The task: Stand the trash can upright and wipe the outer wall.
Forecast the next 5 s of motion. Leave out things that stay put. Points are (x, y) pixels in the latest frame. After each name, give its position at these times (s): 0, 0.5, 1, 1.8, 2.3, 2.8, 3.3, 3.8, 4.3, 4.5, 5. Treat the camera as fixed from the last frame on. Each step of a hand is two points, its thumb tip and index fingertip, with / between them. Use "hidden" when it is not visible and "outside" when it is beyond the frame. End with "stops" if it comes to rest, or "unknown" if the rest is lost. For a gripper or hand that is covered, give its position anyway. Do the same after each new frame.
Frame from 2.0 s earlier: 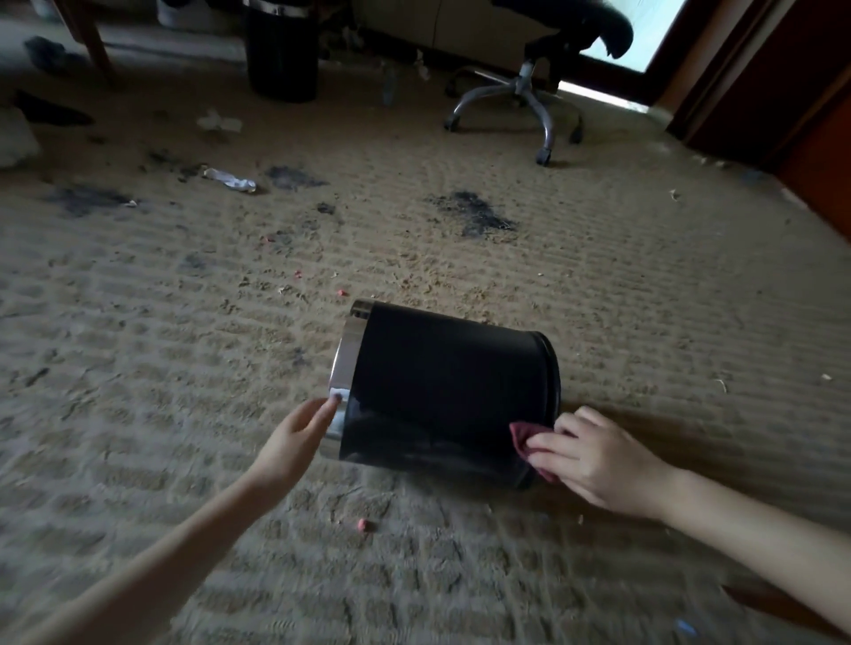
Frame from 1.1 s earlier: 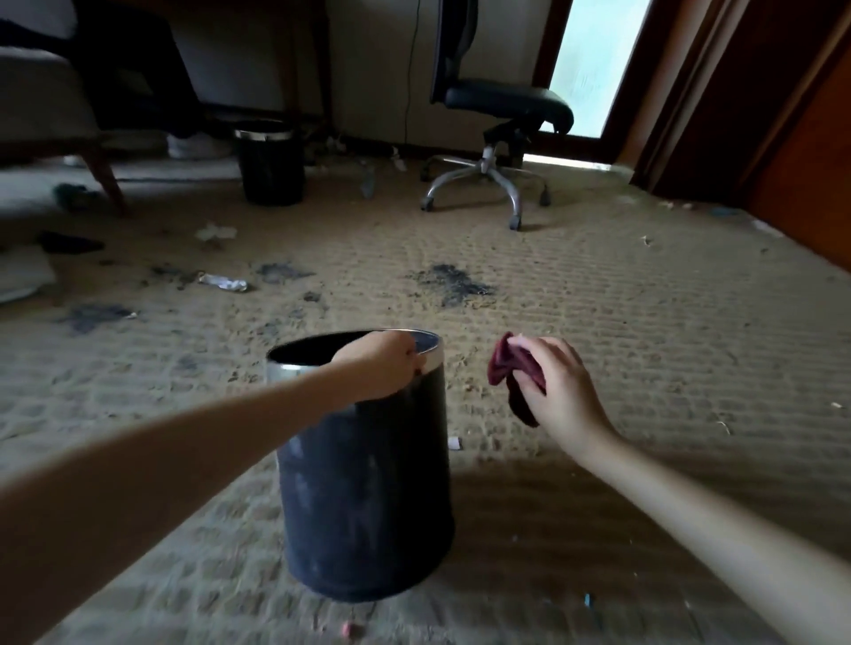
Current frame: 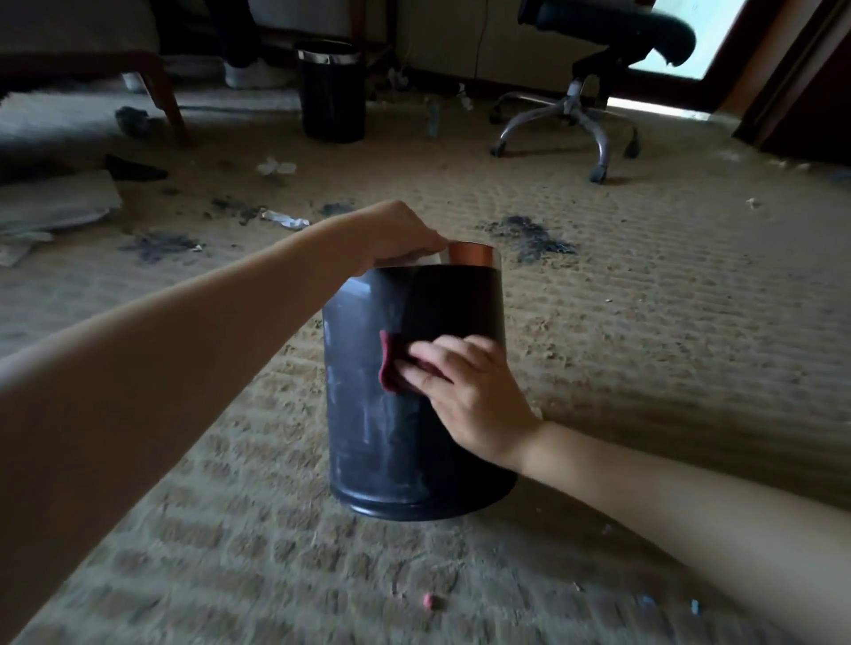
black trash can with chrome rim: (418, 382) (424, 386) (424, 374) (437, 393) (449, 388) (461, 383) (474, 384) (498, 393) (507, 378) (509, 380) (518, 399)
maroon cloth: (395, 363) (385, 409) (389, 316) (401, 269) (390, 494) (436, 312) (430, 387) (468, 301) (467, 436) (479, 494) (559, 277)
left hand: (447, 245)/(426, 255) (454, 239)/(435, 260) (413, 246)/(419, 247) (403, 240)/(406, 252) (431, 249)/(411, 271) (427, 249)/(419, 267) (455, 244)/(447, 259) (478, 258)/(458, 278) (476, 256)/(478, 249) (473, 257)/(479, 248) (496, 279)/(475, 289)
right hand: (428, 372)/(403, 356) (424, 402)/(394, 397) (434, 324)/(400, 309) (425, 258)/(401, 241) (425, 483)/(401, 475) (470, 314)/(443, 291) (458, 386)/(445, 376) (505, 305)/(478, 289) (501, 431)/(477, 418) (515, 483)/(485, 480) (578, 249)/(569, 241)

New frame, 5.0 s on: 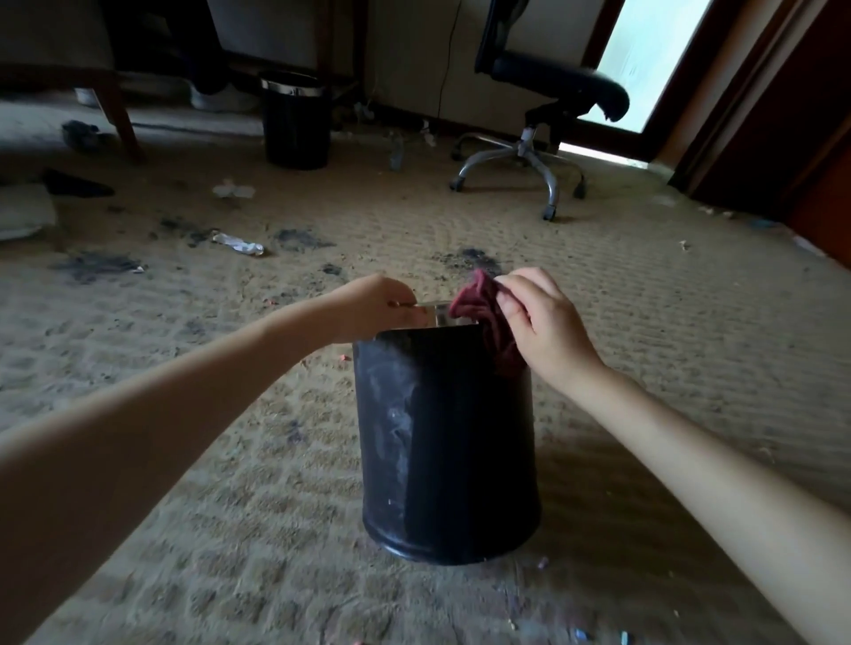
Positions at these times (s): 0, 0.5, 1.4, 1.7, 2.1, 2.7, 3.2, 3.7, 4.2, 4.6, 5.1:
black trash can with chrome rim: (447, 434) (454, 452) (441, 433) (443, 438) stops
maroon cloth: (487, 315) (502, 348) (556, 317) (513, 316) (481, 330) (435, 365) (432, 396) (412, 466) (435, 335) (395, 566) (438, 339)
left hand: (427, 316)/(408, 325) (442, 344)/(417, 356) (453, 298)/(428, 310) (445, 300)/(440, 301) (438, 300)/(437, 297) (437, 302)/(442, 293) (434, 307)/(431, 305) (439, 309)/(437, 303) (441, 305)/(434, 309) (449, 309)/(448, 302) (434, 308)/(445, 302)
right hand: (501, 290)/(497, 282) (485, 303)/(497, 318) (574, 268)/(569, 286) (512, 293)/(508, 275) (493, 323)/(498, 313) (459, 397)/(438, 370) (453, 384)/(452, 382) (446, 481)/(427, 469) (468, 340)/(449, 327) (433, 584)/(427, 575) (470, 351)/(450, 335)

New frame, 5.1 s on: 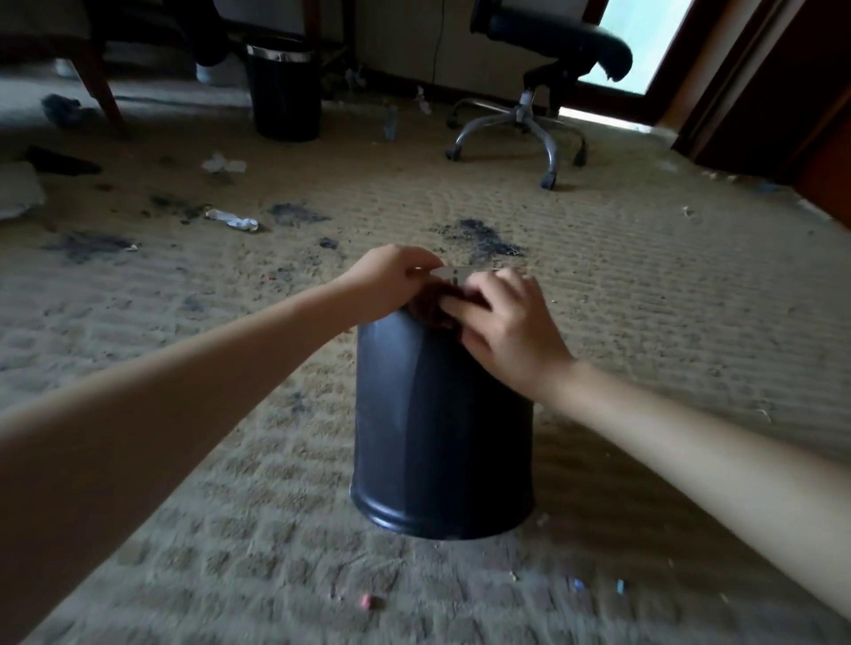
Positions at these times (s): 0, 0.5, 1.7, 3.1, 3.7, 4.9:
black trash can with chrome rim: (444, 403) (445, 404) (459, 410) (468, 406) (472, 407) (498, 411)
maroon cloth: (436, 303) (405, 522) (459, 408) (466, 323) (458, 507) (454, 373)
left hand: (431, 273)/(443, 267) (440, 272)/(441, 261) (473, 275)/(466, 271) (443, 277)/(439, 286) (453, 274)/(447, 284) (479, 284)/(469, 286)
right hand: (468, 314)/(449, 299) (432, 507)/(423, 513) (473, 390)/(467, 390) (486, 312)/(479, 312) (483, 488)/(468, 489) (479, 362)/(476, 366)

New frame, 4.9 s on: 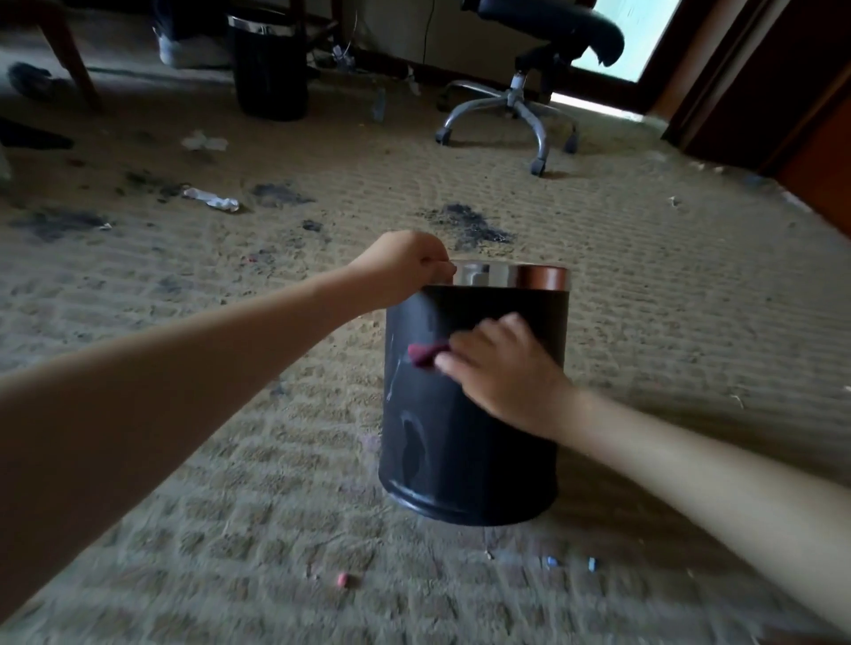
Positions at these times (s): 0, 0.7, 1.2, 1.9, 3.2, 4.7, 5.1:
black trash can with chrome rim: (472, 392) (481, 387) (470, 375) (483, 413) (427, 409) (427, 401) (427, 399)
maroon cloth: (428, 354) (429, 341) (450, 421) (609, 373) (541, 239) (519, 498) (415, 511)
left hand: (455, 265)/(446, 267) (470, 258)/(459, 261) (437, 267)/(444, 250) (436, 334)/(437, 330) (440, 262)/(430, 273) (445, 263)/(420, 279) (440, 262)/(418, 275)
right hand: (453, 343)/(451, 347) (456, 349)/(454, 354) (473, 407)/(468, 413) (502, 334)/(543, 326) (521, 224)/(557, 222) (535, 506)/(524, 507) (433, 524)/(424, 525)

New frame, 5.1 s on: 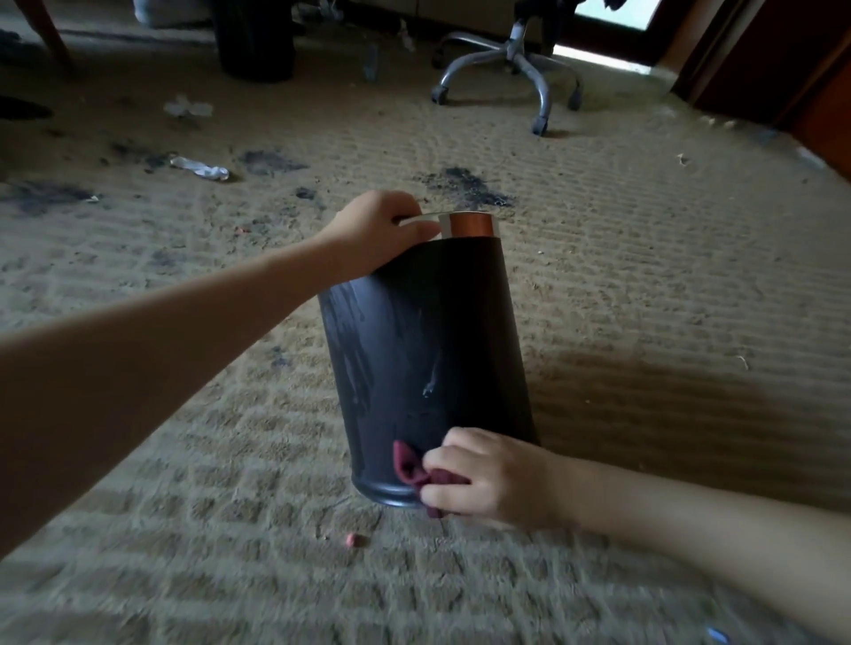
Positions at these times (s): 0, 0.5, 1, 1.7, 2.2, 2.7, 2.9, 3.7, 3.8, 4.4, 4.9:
black trash can with chrome rim: (428, 362) (432, 370) (433, 374) (440, 385) (451, 360) (456, 360) (449, 363) (472, 369) (466, 360) (478, 360) (479, 356)
maroon cloth: (419, 472) (478, 282) (439, 468) (457, 488) (454, 328) (465, 371) (445, 261) (462, 300) (440, 399) (457, 258) (451, 362)
left hand: (438, 219)/(416, 234) (444, 218)/(423, 241) (455, 219)/(444, 244) (463, 235)/(432, 256) (452, 227)/(434, 242) (456, 216)/(448, 236) (429, 231)/(442, 233) (464, 230)/(448, 257) (455, 228)/(450, 240) (463, 224)/(467, 244) (473, 221)/(470, 239)
right hand: (437, 484)/(428, 485) (483, 291)/(468, 265) (458, 472)/(460, 482) (467, 490)/(461, 499) (455, 304)/(444, 303) (445, 359)/(467, 371) (448, 262)/(434, 242) (471, 293)/(459, 293) (464, 415)/(467, 423) (478, 263)/(465, 271) (480, 369)/(479, 375)

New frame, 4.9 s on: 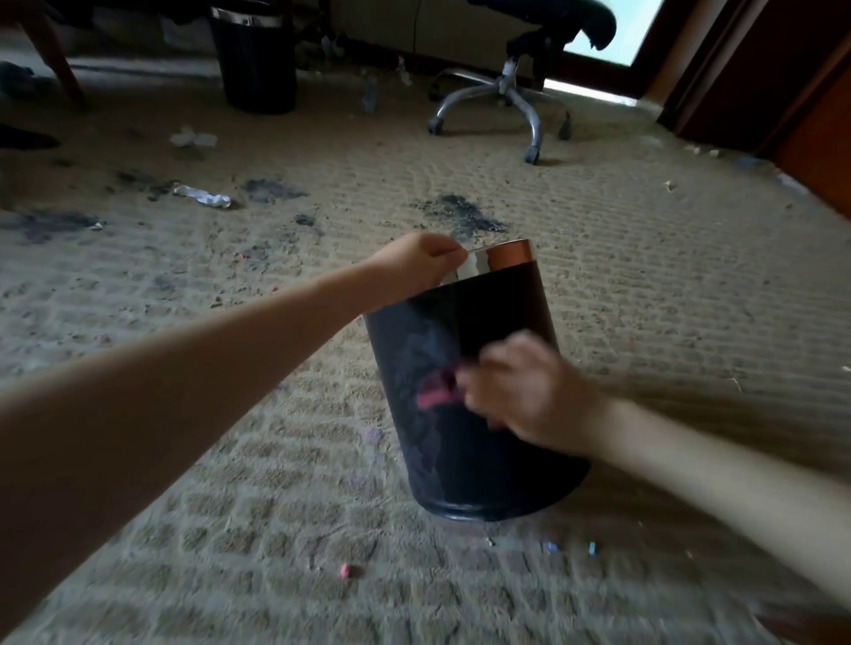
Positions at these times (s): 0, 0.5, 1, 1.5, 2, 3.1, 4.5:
black trash can with chrome rim: (473, 383) (481, 378) (480, 377) (487, 388) (463, 398) (472, 387) (460, 374)
maroon cloth: (445, 390) (476, 513) (420, 352) (460, 438) (448, 318) (404, 330) (518, 442)
left hand: (465, 252)/(463, 268) (476, 230)/(468, 255) (477, 220)/(479, 261) (474, 286)/(457, 309) (489, 257)/(488, 266) (473, 254)/(477, 270) (460, 244)/(468, 252)
right hand: (474, 396)/(473, 403) (482, 503)/(498, 518) (449, 343)/(447, 356) (477, 442)/(477, 449) (460, 330)/(448, 335) (443, 332)/(436, 349) (566, 467)/(530, 454)

